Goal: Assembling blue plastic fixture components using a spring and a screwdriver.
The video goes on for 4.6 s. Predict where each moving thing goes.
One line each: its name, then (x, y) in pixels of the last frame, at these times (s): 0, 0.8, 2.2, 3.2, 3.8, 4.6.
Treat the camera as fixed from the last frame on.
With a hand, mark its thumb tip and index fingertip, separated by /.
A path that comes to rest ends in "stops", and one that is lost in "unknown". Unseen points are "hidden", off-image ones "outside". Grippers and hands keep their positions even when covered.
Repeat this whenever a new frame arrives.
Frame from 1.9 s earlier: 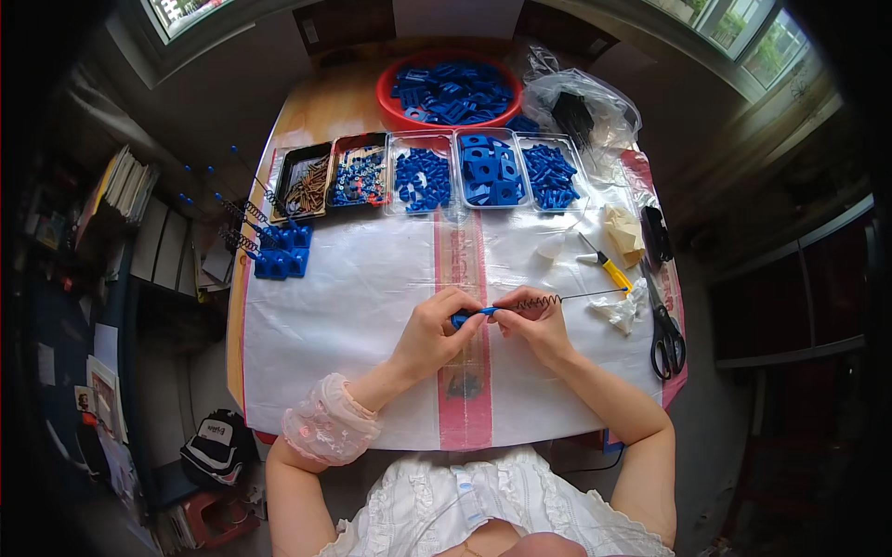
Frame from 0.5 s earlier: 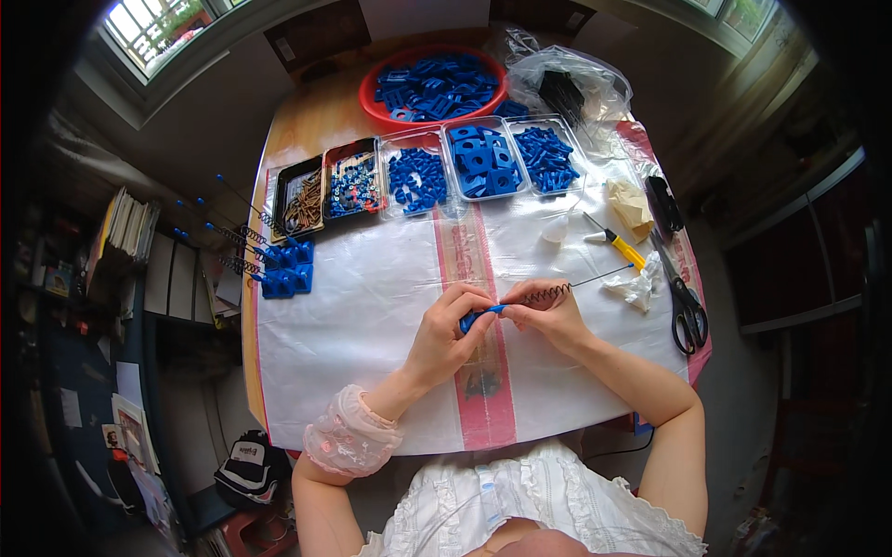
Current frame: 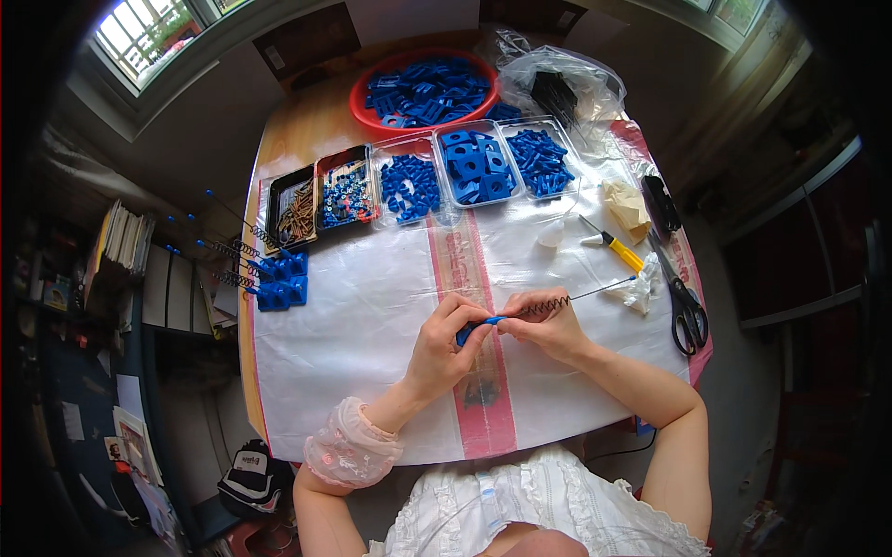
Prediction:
left hand: (488, 328)/(488, 321) (489, 332)/(489, 324) (489, 329)/(488, 324) (491, 332)/(492, 339) (486, 334)/(489, 344) (486, 335)/(492, 349)

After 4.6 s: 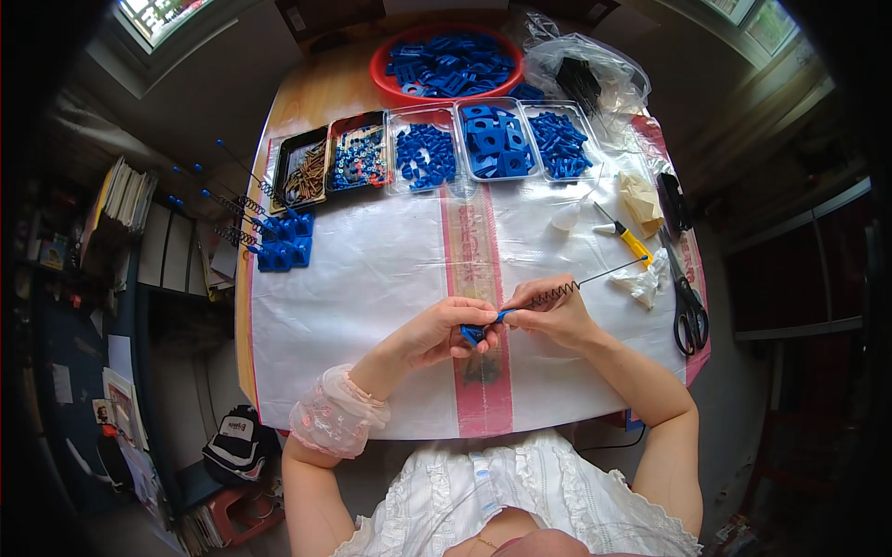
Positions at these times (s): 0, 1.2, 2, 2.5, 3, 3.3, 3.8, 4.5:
blue plastic fixture with black spring rod: (507, 313) (511, 296) (512, 295) (513, 292) (513, 291) (512, 296) (510, 305) (511, 294)
left hand: (493, 310)/(497, 326) (495, 302)/(491, 303) (489, 297)/(487, 310) (488, 293)/(490, 303) (488, 293)/(489, 302) (494, 303)/(496, 304) (497, 311)/(499, 312) (495, 304)/(495, 281)
right hand: (506, 317)/(502, 311) (515, 296)/(508, 291) (520, 291)/(519, 294) (520, 289)/(520, 292) (520, 289)/(520, 292) (516, 297)/(516, 298) (510, 312)/(507, 304) (515, 299)/(516, 295)

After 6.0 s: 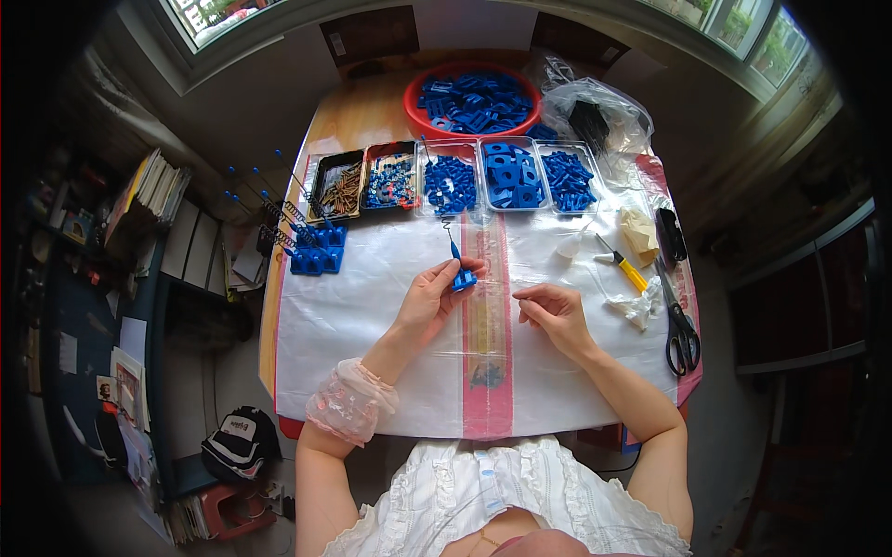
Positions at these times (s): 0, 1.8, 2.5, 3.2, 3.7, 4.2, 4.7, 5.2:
blue plastic fixture with black spring rod: (453, 248) (480, 275) (487, 281) (514, 330) (517, 325) stops
left hand: (455, 260)/(475, 262) (483, 293)/(495, 296) (490, 301)/(501, 303) (506, 345)/(508, 344) (503, 332)/(502, 332) (504, 324)/(503, 318) stops
right hand: (522, 303)/(514, 296) (522, 306)/(512, 299) (524, 302)/(514, 297) (520, 332)/(515, 326) (521, 329)/(518, 324) (520, 325)/(516, 317) (519, 330)/(517, 325) (519, 334)/(517, 326)

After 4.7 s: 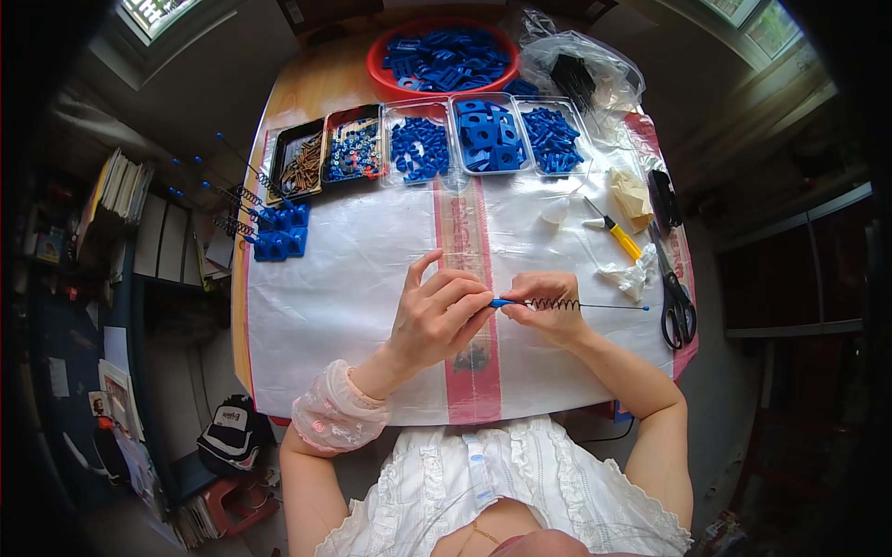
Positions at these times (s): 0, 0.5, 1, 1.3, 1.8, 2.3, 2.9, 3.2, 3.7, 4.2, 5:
left hand: (490, 307)/(489, 299) (486, 310)/(492, 300) (483, 310)/(489, 309) (483, 311)/(488, 309) (485, 310)/(487, 307) (486, 317)/(489, 299) (493, 309)/(492, 298) (492, 311)/(493, 298) (491, 311)/(490, 303) (491, 316)/(489, 311) (490, 319)/(496, 328)
right hand: (504, 307)/(502, 302) (505, 312)/(502, 304) (503, 313)/(502, 307) (503, 312)/(502, 308) (504, 315)/(503, 308) (506, 314)/(505, 305) (503, 311)/(502, 300) (504, 311)/(503, 303) (504, 314)/(501, 307) (504, 317)/(501, 310) (503, 326)/(501, 320)

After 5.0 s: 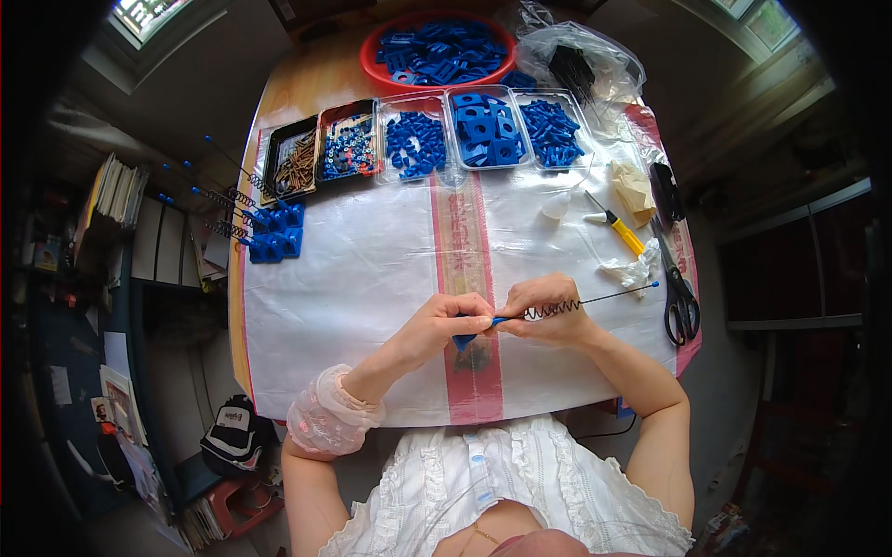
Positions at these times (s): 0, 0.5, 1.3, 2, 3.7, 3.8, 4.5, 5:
blue plastic fixture with black spring rod: (503, 319) (502, 309) (500, 312) (498, 305) (376, 195) (374, 193) (383, 197) (400, 209)
left hand: (489, 319)/(495, 327) (493, 320)/(491, 316) (489, 323)/(489, 317) (481, 315)/(484, 313) (383, 210)/(391, 201) (381, 209)/(389, 201) (393, 215)/(397, 197) (413, 227)/(419, 214)
right hand: (503, 326)/(501, 319) (501, 314)/(501, 307) (505, 315)/(503, 309) (507, 310)/(499, 291) (512, 272)/(501, 266) (510, 275)/(498, 269) (495, 296)/(486, 292) (496, 298)/(488, 292)

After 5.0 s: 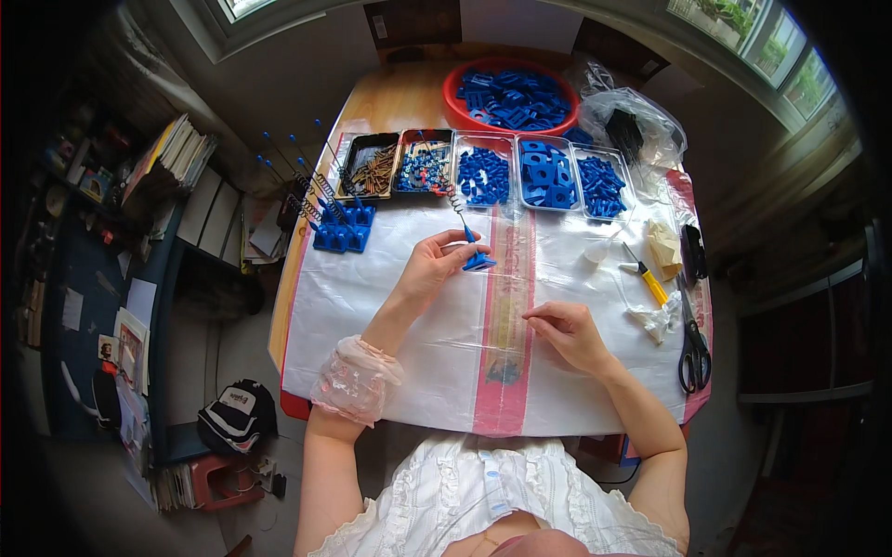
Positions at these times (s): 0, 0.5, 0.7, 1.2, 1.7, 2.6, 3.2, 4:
blue plastic fixture with black spring rod: (466, 228) (474, 236) (475, 238) (481, 241) (511, 273) (515, 281) (529, 317) (536, 335)
left hand: (474, 246)/(480, 236) (483, 255)/(484, 247) (483, 257)/(484, 251) (486, 261)/(493, 252) (507, 292)/(522, 283) (513, 295)/(533, 292) (522, 340)/(531, 331) (523, 348)/(534, 345)
right hand: (533, 323)/(526, 317) (534, 324)/(527, 318) (533, 324)/(527, 318) (533, 324)/(527, 318) (546, 307)/(537, 298) (545, 310)/(535, 300) (545, 323)/(536, 307) (542, 336)/(540, 330)

